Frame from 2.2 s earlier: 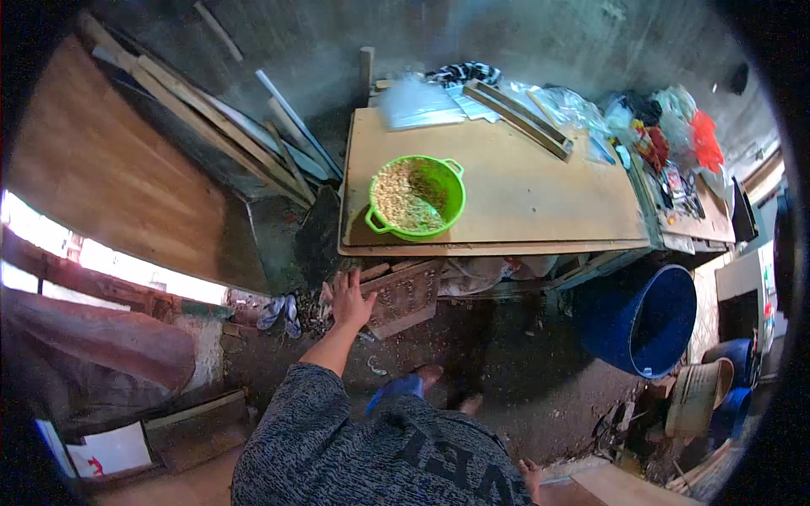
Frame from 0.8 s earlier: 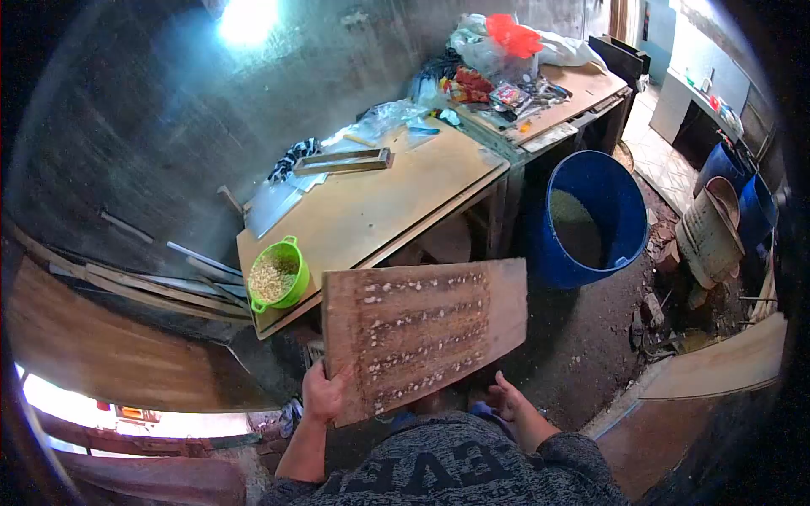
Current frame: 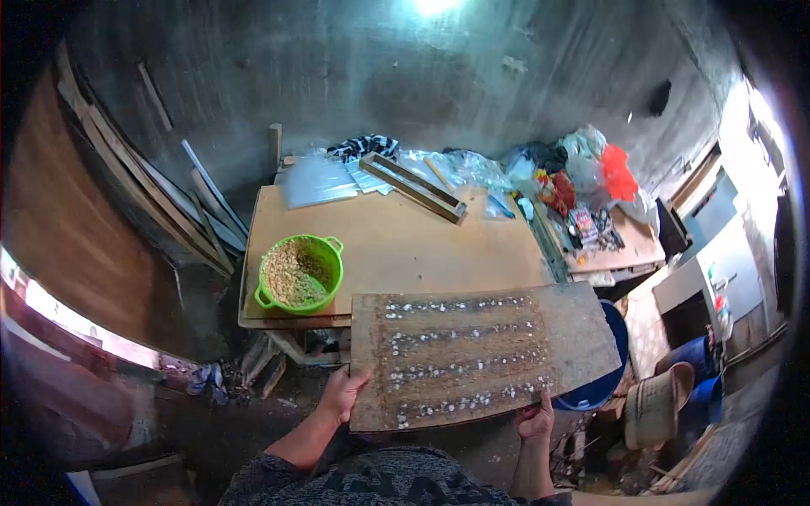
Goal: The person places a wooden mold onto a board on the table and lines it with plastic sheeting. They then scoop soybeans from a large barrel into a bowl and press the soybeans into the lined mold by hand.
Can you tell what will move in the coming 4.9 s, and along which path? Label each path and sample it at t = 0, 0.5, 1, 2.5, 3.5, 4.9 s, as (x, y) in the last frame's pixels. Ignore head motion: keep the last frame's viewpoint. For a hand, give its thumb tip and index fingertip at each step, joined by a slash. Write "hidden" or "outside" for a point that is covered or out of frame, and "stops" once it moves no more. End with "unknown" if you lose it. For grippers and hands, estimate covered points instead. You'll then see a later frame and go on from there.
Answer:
wooden board with rows of white spots: (487, 354) (493, 354) (487, 341) (485, 329) (475, 326) (475, 326)
left hand: (367, 368)/(373, 366) (370, 378)/(375, 372) (372, 385)/(373, 376) (385, 367)/(348, 359) (531, 411)/(538, 386) (428, 317)/(411, 289)
right hand: (544, 389)/(536, 387) (552, 377)/(547, 367) (536, 364)/(533, 361) (521, 370)/(515, 379) (499, 451)/(500, 455) (517, 430)/(514, 432)

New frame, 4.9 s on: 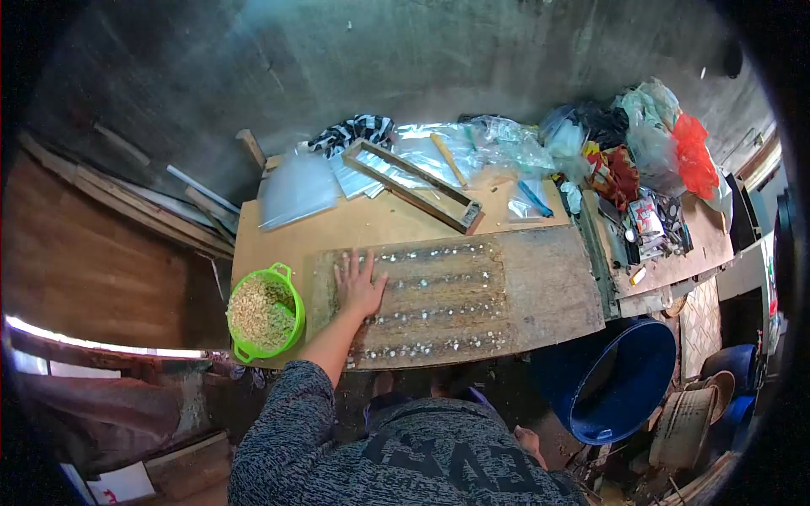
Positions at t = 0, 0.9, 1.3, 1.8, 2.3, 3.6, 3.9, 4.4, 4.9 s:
left hand: (388, 276)/(373, 249) (376, 374)/(360, 345) (366, 376)/(360, 361) (364, 362)/(360, 359) (363, 367)/(358, 364) (374, 305)/(356, 279) (369, 288)/(354, 264) (360, 293)/(355, 283) (358, 286)/(353, 283)
right hand: (514, 426)/(512, 429) (517, 393)/(517, 398) (516, 398)/(516, 402) (518, 385)/(518, 390) (517, 389)/(519, 393) (519, 392)/(518, 402) (527, 395)/(525, 405) (519, 397)/(518, 405) (519, 400)/(518, 408)

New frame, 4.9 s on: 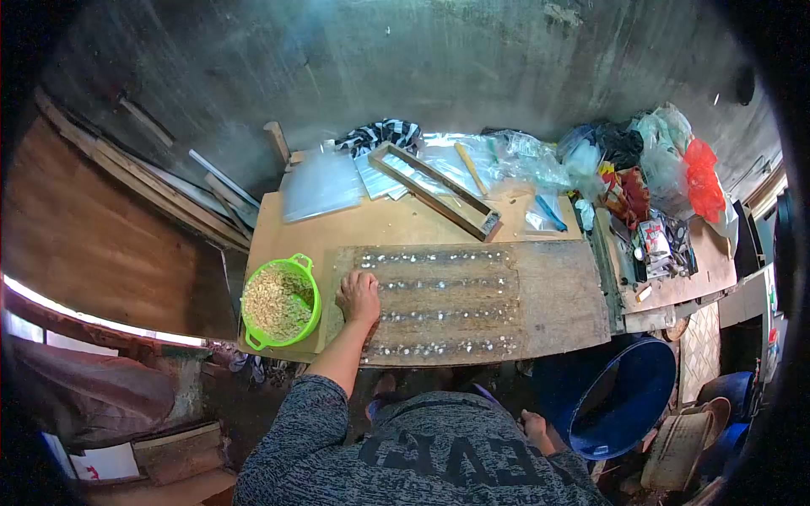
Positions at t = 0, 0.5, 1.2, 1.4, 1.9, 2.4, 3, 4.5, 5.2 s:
rectangular wooden mold frame: (435, 191) (435, 191) (435, 191) (435, 191) (435, 191) (435, 191) (435, 191) (427, 186) (446, 206)
left hand: (376, 283)/(372, 279) (376, 282)/(372, 280) (370, 381)/(366, 373) (367, 382)/(355, 358) (396, 293)/(383, 265) (420, 268)/(399, 245) (510, 407)/(531, 385) (349, 419)/(346, 424) (322, 389)/(320, 393)
right hand: (522, 408)/(520, 416) (527, 407)/(522, 418) (520, 411)/(516, 426) (519, 404)/(517, 409) (533, 410)/(529, 412) (522, 431)/(519, 434) (524, 436)/(521, 439) (464, 219)/(467, 206) (492, 254)/(490, 243)

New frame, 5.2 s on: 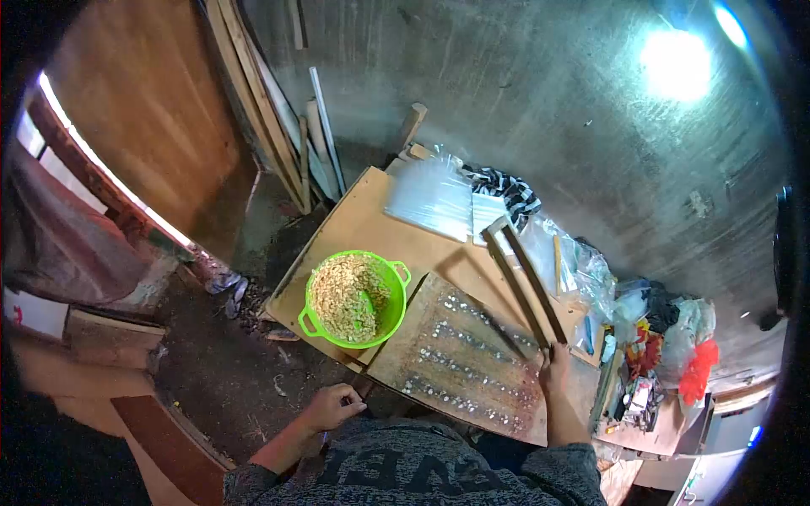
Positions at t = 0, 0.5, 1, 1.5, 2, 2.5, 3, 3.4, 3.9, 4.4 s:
rectangular wooden mold frame: (525, 286) (490, 353) (491, 352) (487, 350) stops
clear plastic sheet: hidden hidden hidden hidden hidden hidden hidden (429, 196) (430, 192) (474, 175)
left hand: (365, 405)/(356, 405) (412, 392)/(414, 374) (441, 347)/(429, 317) (432, 353)/(421, 323) (427, 359)/(414, 326) (420, 357)/(413, 326) stops
right hand: (547, 351)/(551, 342) (531, 399)/(533, 393) (544, 401)/(561, 393) (544, 398)/(560, 387) (556, 397)/(569, 389) (546, 330)/(555, 320) (480, 245)/(484, 232) (446, 225)/(444, 223) (456, 197)/(456, 197) (523, 167)/(524, 168)

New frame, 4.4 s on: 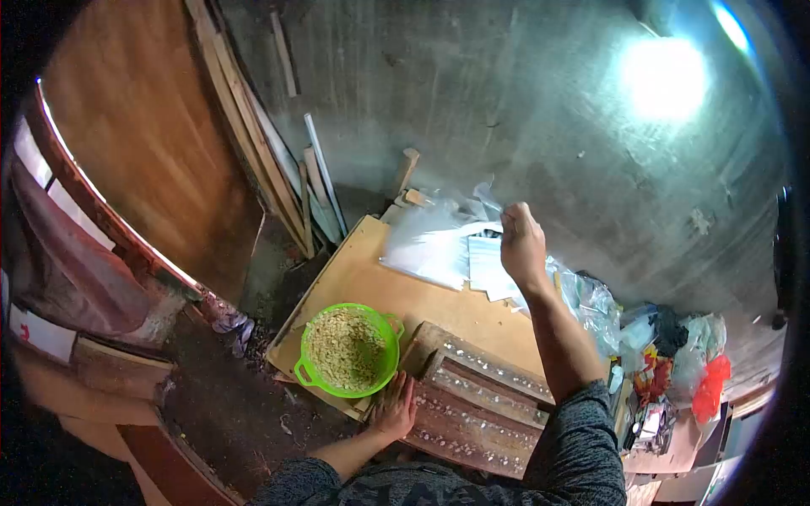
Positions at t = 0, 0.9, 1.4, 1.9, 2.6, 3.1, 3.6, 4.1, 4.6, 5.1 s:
clear plastic sheet: (458, 228) (558, 450) (533, 452) (521, 456) (474, 437) (471, 456) (530, 461) (585, 388) (517, 392) (559, 368)
left hand: (416, 401)/(409, 376) (449, 426)/(444, 414) (506, 457)/(508, 452) (506, 449)/(502, 447) (471, 452)/(477, 417) (466, 449)/(472, 437) (486, 433)/(487, 426) (496, 381)/(504, 379) (446, 394)/(450, 391) (485, 333)/(483, 332)
right hand: (508, 215)/(509, 216) (585, 442)/(591, 436) (537, 465)/(540, 457) (532, 465)/(539, 456) (489, 436)/(500, 439) (471, 454)/(471, 445) (568, 447)/(574, 442) (617, 431)/(624, 428) (544, 440)/(548, 435) (614, 394)/(614, 393)

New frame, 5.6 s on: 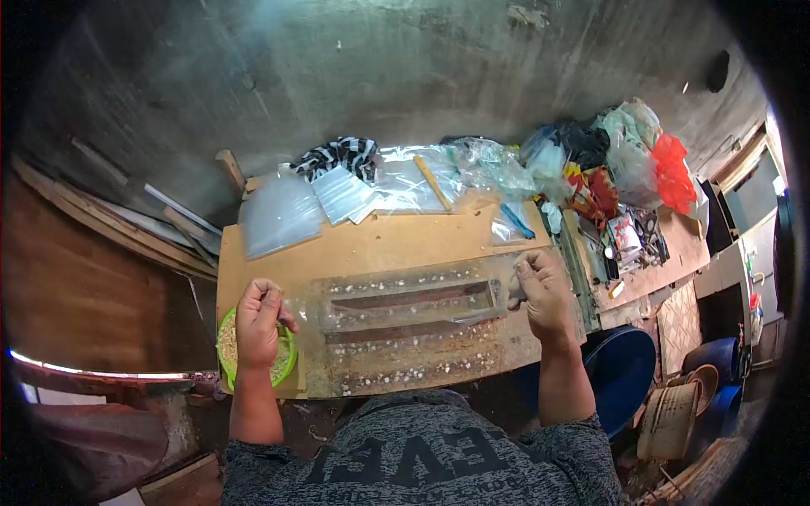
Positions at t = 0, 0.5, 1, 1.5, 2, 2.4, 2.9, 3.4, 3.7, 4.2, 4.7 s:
clear plastic sheet: (405, 310) (393, 357) (405, 351) (381, 346) (396, 343) (405, 334) (392, 340) (390, 343) (397, 350) (407, 293) (417, 299)
left hand: (274, 286)/(279, 293) (301, 313)/(303, 320) (314, 311)/(317, 318) (326, 305)/(332, 312) (303, 334)/(337, 320) (345, 345)/(345, 330) (312, 345)/(318, 320) (408, 370)/(393, 330) (364, 338)/(365, 320) (311, 292)/(315, 273) (351, 347)/(361, 330)
right hand: (520, 261)/(516, 268) (478, 321)/(471, 328) (474, 339)/(485, 315) (403, 384)/(400, 338) (446, 336)/(441, 330) (458, 328)/(456, 319) (479, 322)/(479, 311) (413, 346)/(413, 339) (427, 356)/(431, 341) (506, 267)/(509, 257) (477, 330)/(477, 319)

